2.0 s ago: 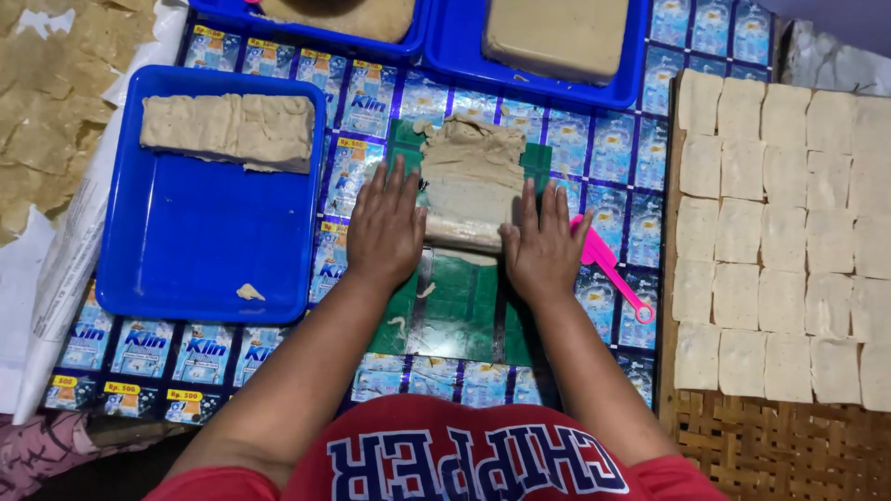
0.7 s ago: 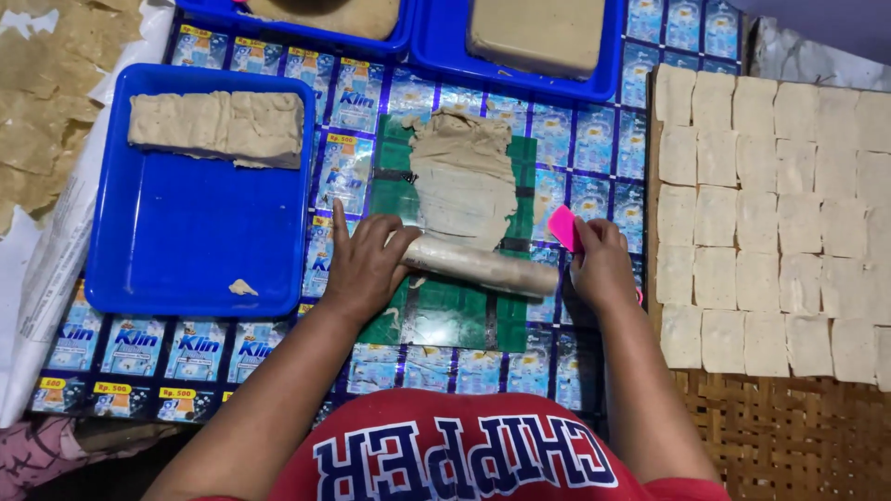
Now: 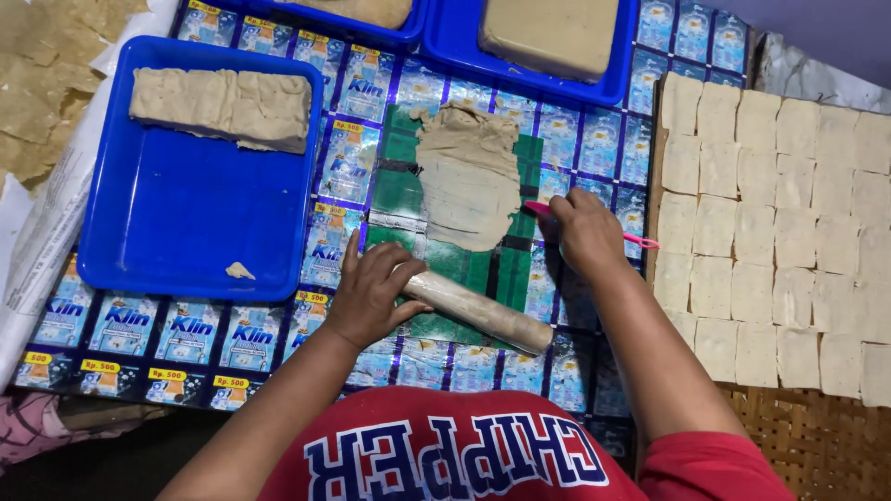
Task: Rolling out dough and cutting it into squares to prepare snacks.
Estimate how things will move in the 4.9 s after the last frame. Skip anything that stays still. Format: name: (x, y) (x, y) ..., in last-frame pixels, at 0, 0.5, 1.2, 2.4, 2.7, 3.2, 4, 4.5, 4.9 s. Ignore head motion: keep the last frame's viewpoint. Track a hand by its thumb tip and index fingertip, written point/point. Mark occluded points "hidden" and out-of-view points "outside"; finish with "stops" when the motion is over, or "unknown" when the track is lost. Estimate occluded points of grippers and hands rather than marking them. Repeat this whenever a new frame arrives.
wooden rolling pin: (471, 308) (471, 308) (472, 308) (453, 344) (454, 342) (454, 337) (458, 339) (452, 337) (450, 336)
pink plastic spatula: (578, 223) (567, 202) (528, 189) (517, 315) (509, 297) (510, 244) (564, 228) (524, 223) (495, 232)
left hand: (430, 307)/(423, 266) (431, 306)/(423, 268) (430, 308)/(421, 267) (421, 291)/(407, 289) stops
right hand: (560, 214)/(558, 218) (542, 197)/(547, 203) (503, 188)/(506, 191) (508, 282)/(519, 285) (508, 264)/(515, 268) (512, 214)/(520, 219) (539, 236)/(528, 223) (496, 224)/(494, 225) (473, 227)/(475, 223)

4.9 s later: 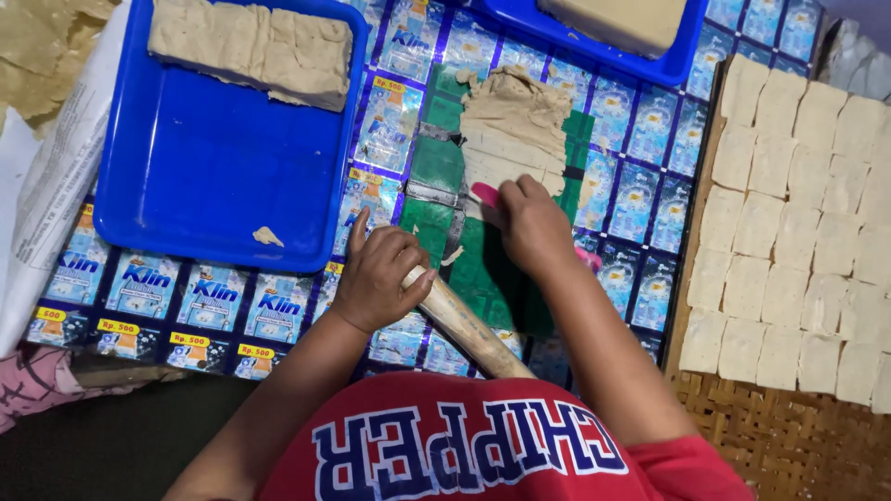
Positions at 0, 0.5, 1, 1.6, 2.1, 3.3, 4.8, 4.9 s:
wooden rolling pin: (461, 326) (462, 330) (432, 311) (431, 307) (448, 323) (452, 327) (449, 334) (459, 338)
pink plastic spatula: (526, 223) (497, 283) (477, 260) (490, 217) (586, 234) (611, 241) (601, 214) (592, 223)
left hand: (434, 270)/(422, 266) (424, 274)/(417, 268) (415, 275)/(410, 270) (411, 270)/(407, 265) (414, 270)/(411, 265) (419, 273)/(410, 269) stops
right hand: (500, 209)/(503, 205) (496, 250)/(507, 248) (479, 223)/(488, 226) (491, 173)/(503, 177) (582, 253)/(586, 222) (587, 231)/(604, 239) (595, 217)/(598, 228) (589, 224)/(591, 229)

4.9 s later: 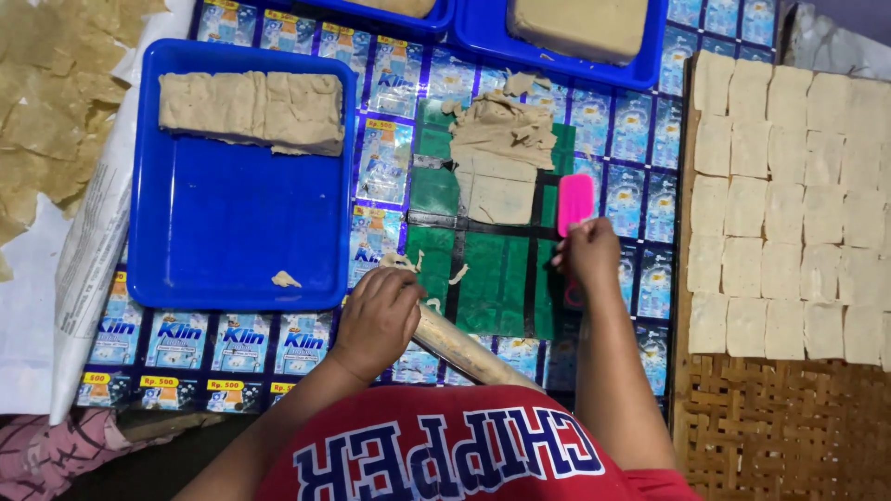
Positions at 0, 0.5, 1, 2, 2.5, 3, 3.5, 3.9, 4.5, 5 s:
wooden rolling pin: (459, 348) (442, 343) (442, 343) (442, 343) (442, 343) (442, 343) (442, 343) (442, 343) (442, 343) (502, 353)
pink plastic spatula: (575, 225) (542, 237) (492, 216) (514, 216) (514, 216) (514, 216) (514, 216) (514, 216) (514, 216) (550, 224)
cut dough square: (501, 199) (505, 204) (481, 199) (529, 242) (674, 340) outside outside outside outside outside
left hand: (415, 296)/(422, 294) (484, 218)/(498, 208) (480, 153)/(483, 180) (530, 220)/(537, 218) (669, 300)/(655, 307) (787, 425)/(769, 425) (805, 432)/(792, 436) (803, 428)/(789, 434) (699, 384)/(694, 377) (478, 326)/(469, 286)
right hand: (570, 226)/(573, 231) (541, 237)/(540, 248) (499, 253)/(511, 232) (594, 251)/(542, 226) (743, 373)/(709, 358) outside outside outside outside (572, 277)/(597, 255)

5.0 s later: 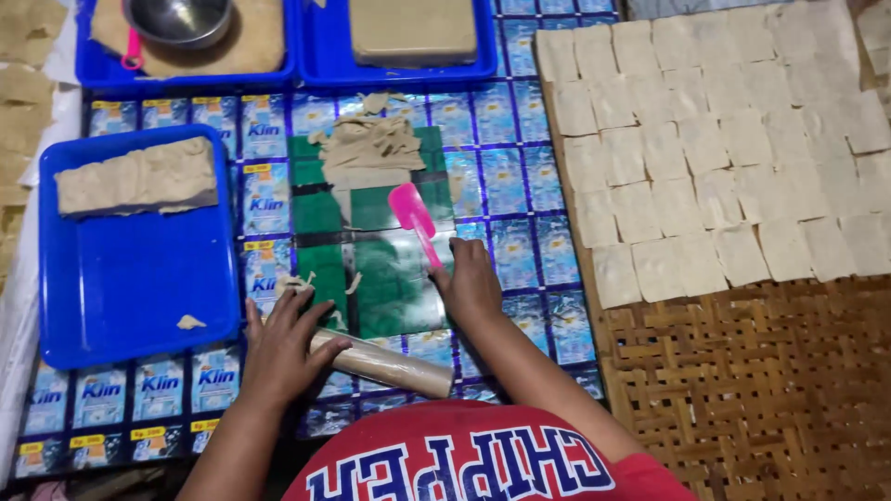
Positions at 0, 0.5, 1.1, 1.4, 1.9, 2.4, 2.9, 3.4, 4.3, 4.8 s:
wooden rolling pin: (376, 362) (353, 358) (327, 362) (330, 357) (335, 352) (353, 214) (363, 101) (365, 131) (356, 145) (356, 166)
pink plastic spatula: (422, 230) (366, 228) (373, 208) (392, 243) (429, 164) (485, 181) stops
left hand: (344, 341)/(332, 306) (312, 363)/(302, 327) (292, 365)/(280, 332) (292, 366)/(280, 326) (288, 362)/(274, 321) (335, 239)/(316, 204) (314, 58)/(303, 83) (309, 93)/(307, 119) (310, 110)/(297, 79) (317, 151)/(304, 117)
right hand: (432, 272)/(452, 245) (390, 264)/(368, 229) (405, 237)/(376, 208) (420, 258)/(393, 237) (440, 191)/(433, 184) (401, 197)/(420, 193) (412, 76)/(431, 91) (416, 102)/(432, 116) (384, 87)/(401, 39) (393, 142)/(408, 108)

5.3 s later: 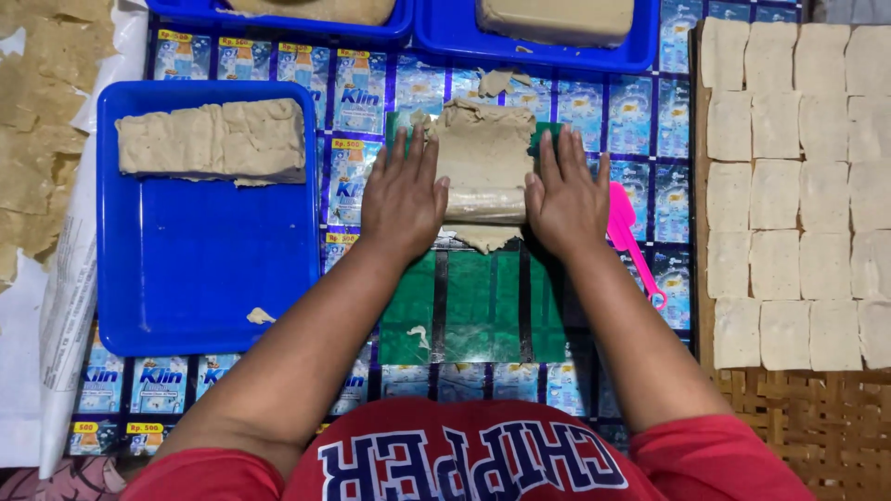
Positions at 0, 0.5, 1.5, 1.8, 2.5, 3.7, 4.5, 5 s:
wooden rolling pin: (486, 205) (485, 193) (478, 240) (486, 194) (484, 202) (488, 212) (479, 328) (475, 314)
pink plastic spatula: (629, 241) (629, 241) (629, 241) (629, 241) (629, 241) (629, 241) (622, 218) (638, 233)
ragged sheet of dough: (486, 167) (483, 166) (481, 175) (488, 172) (487, 173) (491, 185) (488, 178) (488, 178)
left hand: (447, 183)/(433, 139) (443, 160)/(428, 120) (436, 258)/(422, 210) (448, 154)/(430, 114) (443, 176)/(432, 135) (450, 192)/(433, 146) (408, 317)/(416, 296) (404, 318)/(413, 286)
right hand: (528, 176)/(544, 135) (526, 155)/(535, 118) (515, 254)/(551, 207) (531, 153)/(560, 111) (530, 189)/(561, 145) (530, 195)/(565, 154) (601, 227)/(629, 215) (612, 216)/(616, 208)

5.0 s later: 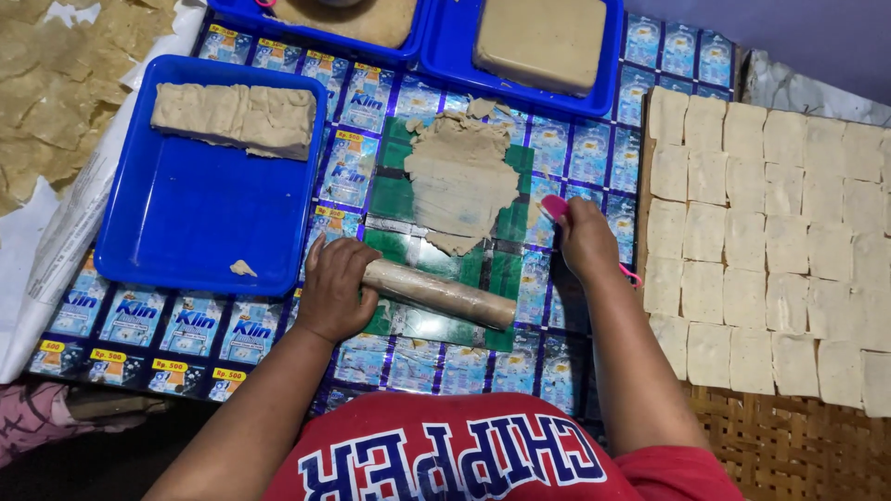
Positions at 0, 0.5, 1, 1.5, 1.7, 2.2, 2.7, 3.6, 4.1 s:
wooden rolling pin: (433, 289) (437, 292) (436, 289) (437, 291) (436, 296) (421, 327) (422, 328) (415, 328) (406, 322)
pink plastic spatula: (583, 235) (572, 209) (543, 200) (503, 190) (479, 187) (506, 283) (485, 281) (444, 292) (427, 274)
left hand: (367, 286)/(380, 254) (370, 287)/(382, 254) (368, 286)/(381, 254) (369, 286)/(382, 253) (369, 286)/(382, 255) (385, 286)/(379, 274) stops
right hand: (563, 221)/(568, 215) (539, 207)/(541, 204) (514, 192)/(513, 193) (479, 185)/(476, 187) (450, 188)/(449, 183) (498, 252)/(511, 259) (489, 244)/(499, 250) (440, 253)/(451, 258) (433, 235)/(444, 241)

